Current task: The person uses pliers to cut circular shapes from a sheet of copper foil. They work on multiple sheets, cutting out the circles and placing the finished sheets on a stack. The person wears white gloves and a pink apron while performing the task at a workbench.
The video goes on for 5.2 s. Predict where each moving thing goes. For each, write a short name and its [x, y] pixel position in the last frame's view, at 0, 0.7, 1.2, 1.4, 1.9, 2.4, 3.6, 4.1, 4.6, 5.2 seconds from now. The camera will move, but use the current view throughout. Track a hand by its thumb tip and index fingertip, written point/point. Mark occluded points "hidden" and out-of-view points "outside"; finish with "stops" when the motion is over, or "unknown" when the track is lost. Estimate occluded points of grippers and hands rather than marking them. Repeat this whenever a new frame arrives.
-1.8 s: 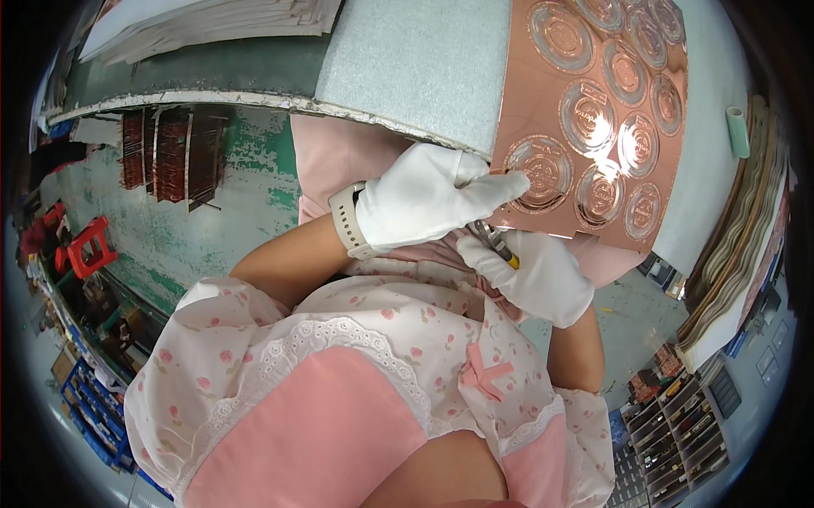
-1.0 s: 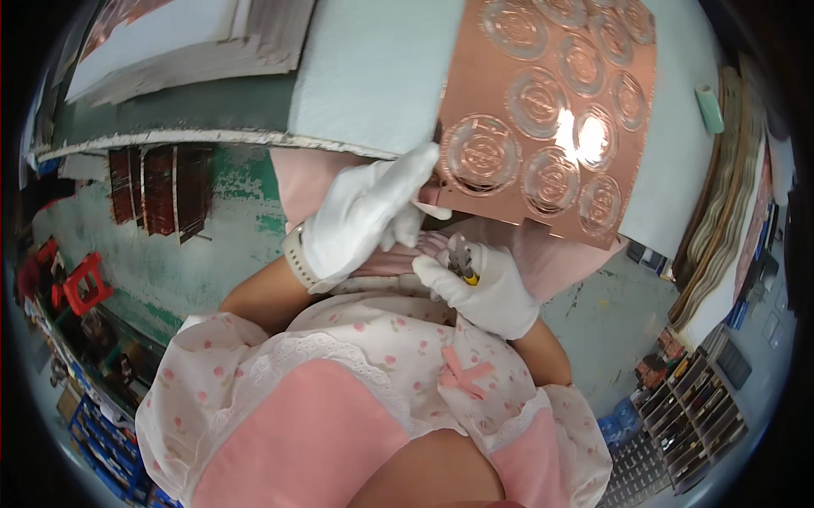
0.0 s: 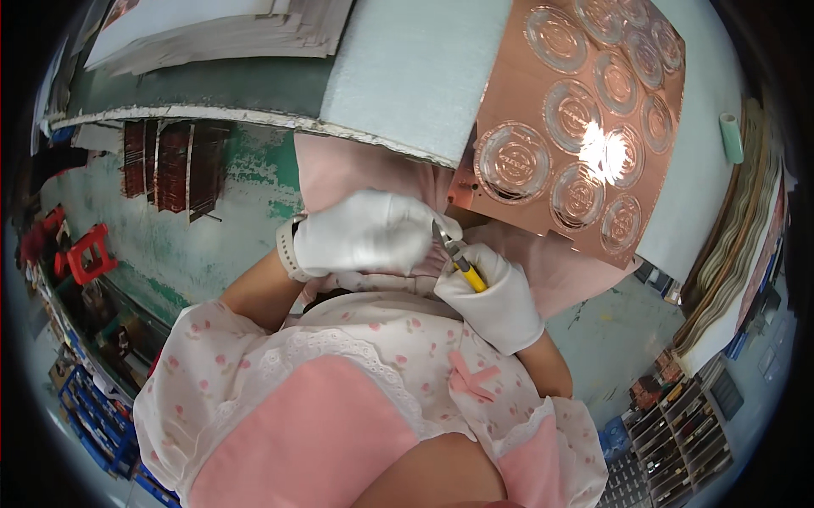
yellow-handled cutting pliers: [460, 263] [477, 242] [478, 238] [479, 236] [477, 217] [461, 214] [604, 276] [572, 296] [605, 309] [664, 227]
copper sheet with embossed round emblems: [585, 112] [583, 107] [584, 108] [584, 108] [594, 98] [594, 98] [594, 98] [589, 84] [551, 79] outside
left hand: [425, 218]/[447, 234] [462, 169]/[476, 183] [459, 172]/[477, 169] [461, 176]/[477, 176] [513, 261]/[515, 269] [510, 227]/[517, 241] [452, 208]/[439, 232] [560, 239]/[542, 257] [418, 219]/[456, 185] unknown
right hand: [446, 282]/[449, 259] [466, 265]/[473, 254] [464, 260]/[475, 251] [464, 257]/[475, 250] [463, 251]/[465, 252] [446, 257]/[449, 234] [594, 254]/[586, 250] [543, 282]/[544, 274] [573, 281]/[578, 270] [642, 190]/[673, 190]

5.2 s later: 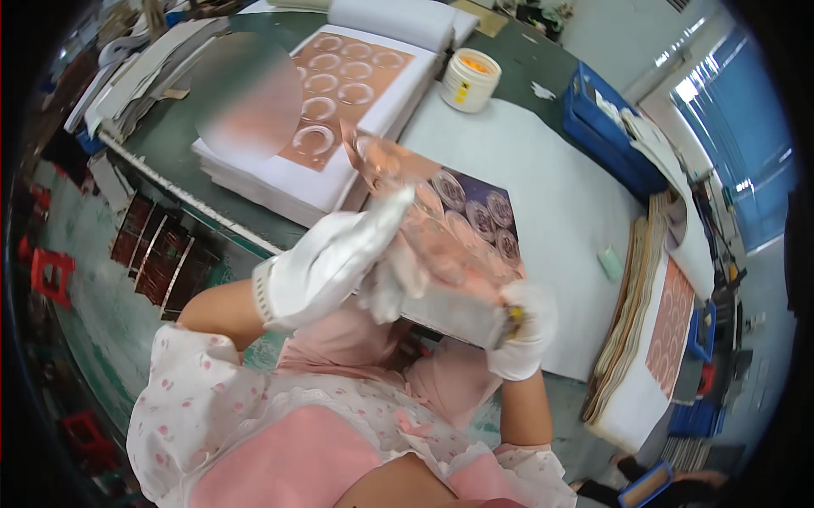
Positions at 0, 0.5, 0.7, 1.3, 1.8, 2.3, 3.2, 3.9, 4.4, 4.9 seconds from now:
yellow-handled cutting pliers: [509, 321] [676, 182] [659, 164] [537, 150] [518, 148] [511, 148] [424, 153] [405, 151] [429, 149] [431, 145]
copper sheet with embossed round emblems: [443, 222] [555, 101] [540, 86] [235, 12] [300, 89] [308, 86] [317, 103] [326, 100] stops
left hand: [404, 223]/[410, 265] [465, 103]/[446, 86] [446, 43]/[447, 53] outside [348, 84]/[340, 74] [377, 107]/[365, 85] [222, 152]/[221, 121] [218, 146]/[218, 123] [326, 11]/[314, 16] [339, 8]/[331, 18]
right hand: [495, 308]/[504, 299] [630, 157]/[641, 157] [621, 137]/[629, 137] [517, 144]/[522, 145] [499, 144]/[503, 146] [492, 146]/[495, 148] [405, 160]/[394, 167] [384, 166]/[372, 172] [428, 147]/[412, 156] [430, 144]/[413, 152]

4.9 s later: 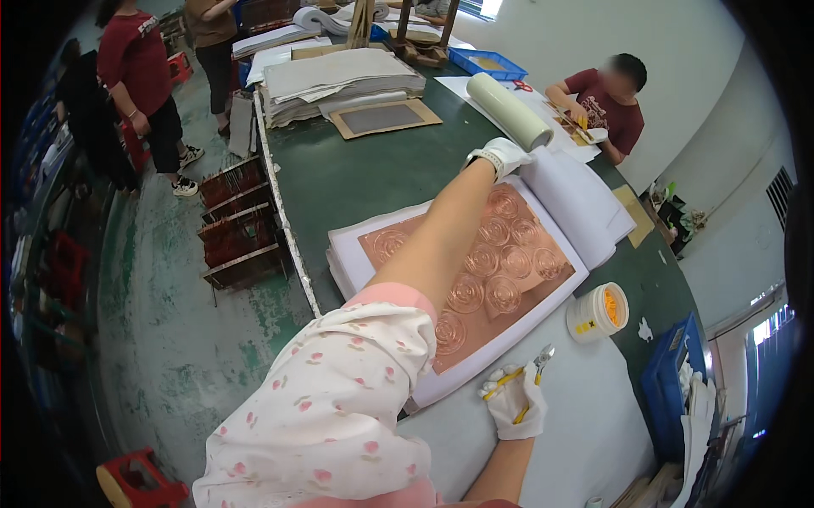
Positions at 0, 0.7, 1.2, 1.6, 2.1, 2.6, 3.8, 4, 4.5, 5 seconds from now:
yellow-handled cutting pliers: [532, 373] [527, 371] [523, 365] [521, 364] [521, 363] [531, 368] [538, 371] [538, 370] [538, 374] [541, 259]
white paper sheet: [579, 201] [580, 203] [570, 199] [579, 206] [571, 198] [552, 229] [473, 298] [478, 297] [488, 292] [568, 212]
white paper sheet: hidden hidden hidden hidden [539, 188] [498, 203] hidden hidden [484, 284] [484, 284]
left hand: [532, 157]/[519, 158] [542, 151]/[529, 149] [528, 146]/[516, 139] [538, 150]/[517, 152] [531, 104]/[525, 118] [452, 102]/[466, 102] [398, 372]/[440, 360] [402, 361]/[432, 361] [409, 339]/[422, 339] [535, 178]/[551, 155]
right hand: [532, 372]/[514, 370] [526, 370]/[508, 369] [518, 363]/[499, 368] [515, 364]/[499, 367] [513, 366]/[498, 365] [541, 362]/[509, 367] [542, 367]/[517, 369] [538, 366]/[514, 367] [531, 373]/[508, 372] [526, 264]/[532, 254]

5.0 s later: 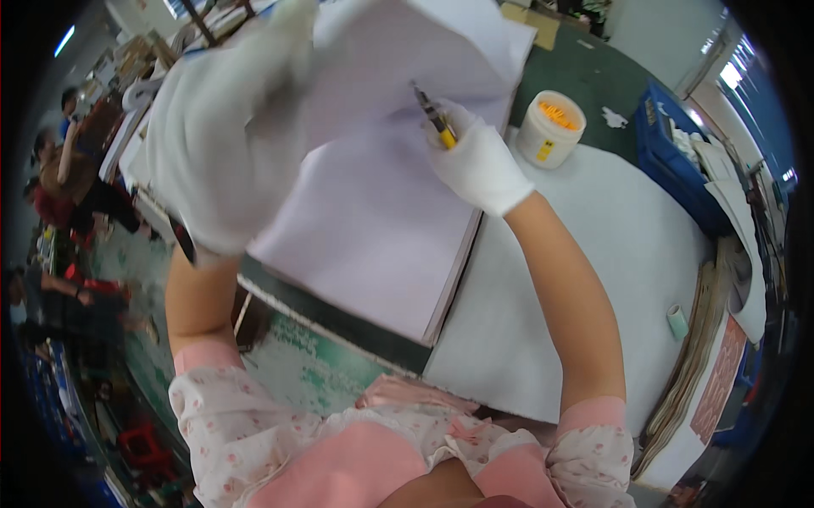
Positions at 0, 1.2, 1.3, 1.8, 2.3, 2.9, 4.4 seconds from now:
yellow-handled cutting pliers: [438, 122] [681, 312] [677, 311] [529, 78] [497, 32] [667, 282] [705, 439]
copper sheet with embossed rings: [719, 378] [719, 378] [719, 378] [719, 378] [719, 378] [719, 378] [716, 356]
small mint-green roll: [677, 321] [670, 318] [669, 316] [514, 89] [481, 34] [489, 31] [489, 31]
white paper sheet: [394, 63] [459, 17] [452, 8] [438, 22] [458, 28] [465, 33] [510, 57]
left hand: [286, 78]/[285, 42] [474, 40]/[456, 26] [471, 31]/[456, 5] [473, 20]/[458, 16] [452, 3]/[449, 27] [454, 4]/[443, 7] [711, 383]/[698, 399]
right hand: [423, 138]/[426, 124] [677, 318]/[683, 319] [676, 315]/[682, 315] [526, 94]/[535, 74] [500, 41]/[505, 30] [655, 280]/[656, 273] [714, 424]/[707, 429]

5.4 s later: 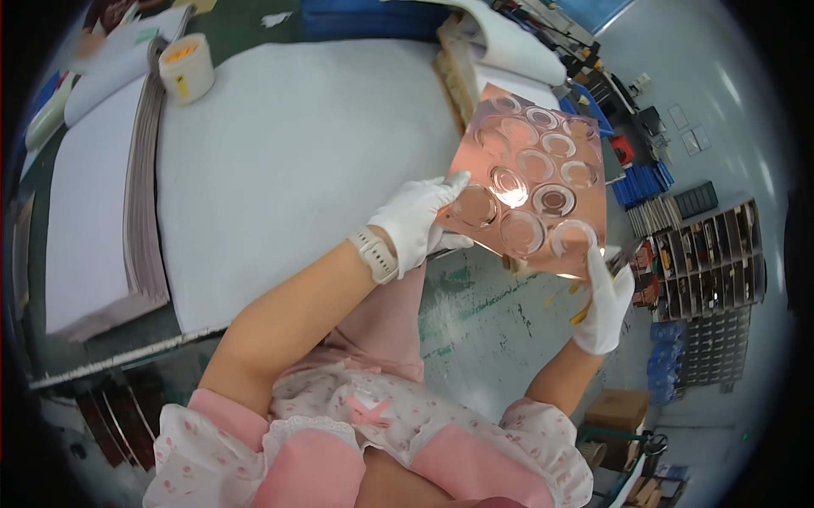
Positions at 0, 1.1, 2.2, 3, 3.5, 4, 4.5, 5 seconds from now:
yellow-handled cutting pliers: [607, 272] [352, 358] [332, 366] [322, 362] [318, 360] [322, 359] [310, 366] [306, 382]
copper sheet with embossed rings: [532, 178] [305, 245] [312, 247] [307, 250] [306, 250] [304, 250] [310, 247] [312, 245]
left hand: [459, 171]/[473, 189] [283, 314]/[286, 348] [292, 322]/[302, 336] [294, 317]/[290, 349] [293, 313]/[289, 348] [291, 314]/[288, 348] [290, 318]/[293, 340] [286, 316]/[294, 331]
right hand: [597, 247]/[593, 253] [333, 374]/[331, 379] [317, 396]/[325, 368] [306, 390]/[321, 373] [300, 386]/[319, 372] [302, 382]/[323, 367] [295, 388]/[312, 383] [308, 385]/[321, 373]

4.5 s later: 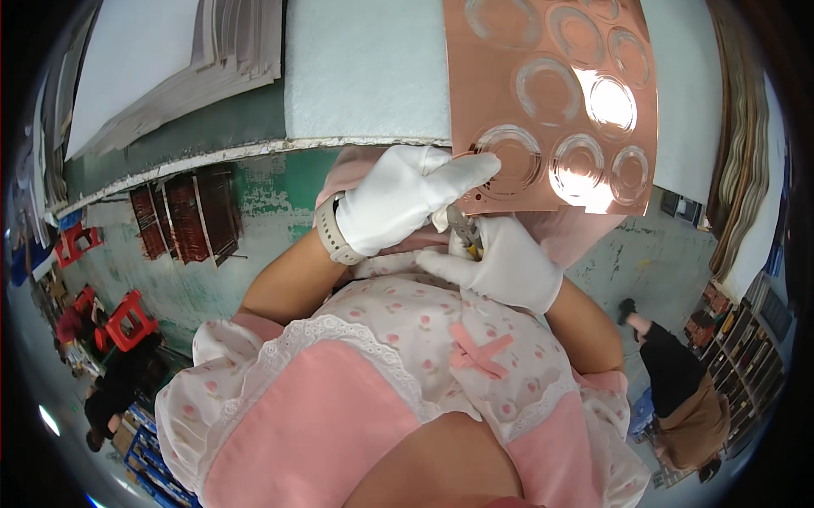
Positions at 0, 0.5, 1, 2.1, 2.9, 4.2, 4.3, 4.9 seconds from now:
yellow-handled cutting pliers: [468, 237] [442, 248] [524, 252] [563, 246] [566, 248] [650, 190] [658, 212] [576, 243]
copper sheet with embossed rings: [556, 86] [551, 82] [537, 49] [500, 46] [487, 42] [502, 93] [499, 89] [569, 61]
left hand: [493, 170]/[475, 202] [483, 162]/[479, 186] [425, 168]/[421, 196] [517, 221]/[556, 194] [504, 217]/[526, 188] [386, 287]/[434, 214] [337, 231]/[345, 195] [482, 170]/[478, 207]
right hand: [434, 261]/[457, 259] [444, 253]/[467, 243] [496, 249]/[495, 246] [553, 224]/[534, 226] [549, 237]/[538, 240] [640, 170]/[621, 153] [642, 175]/[637, 170] [549, 243]/[544, 241]

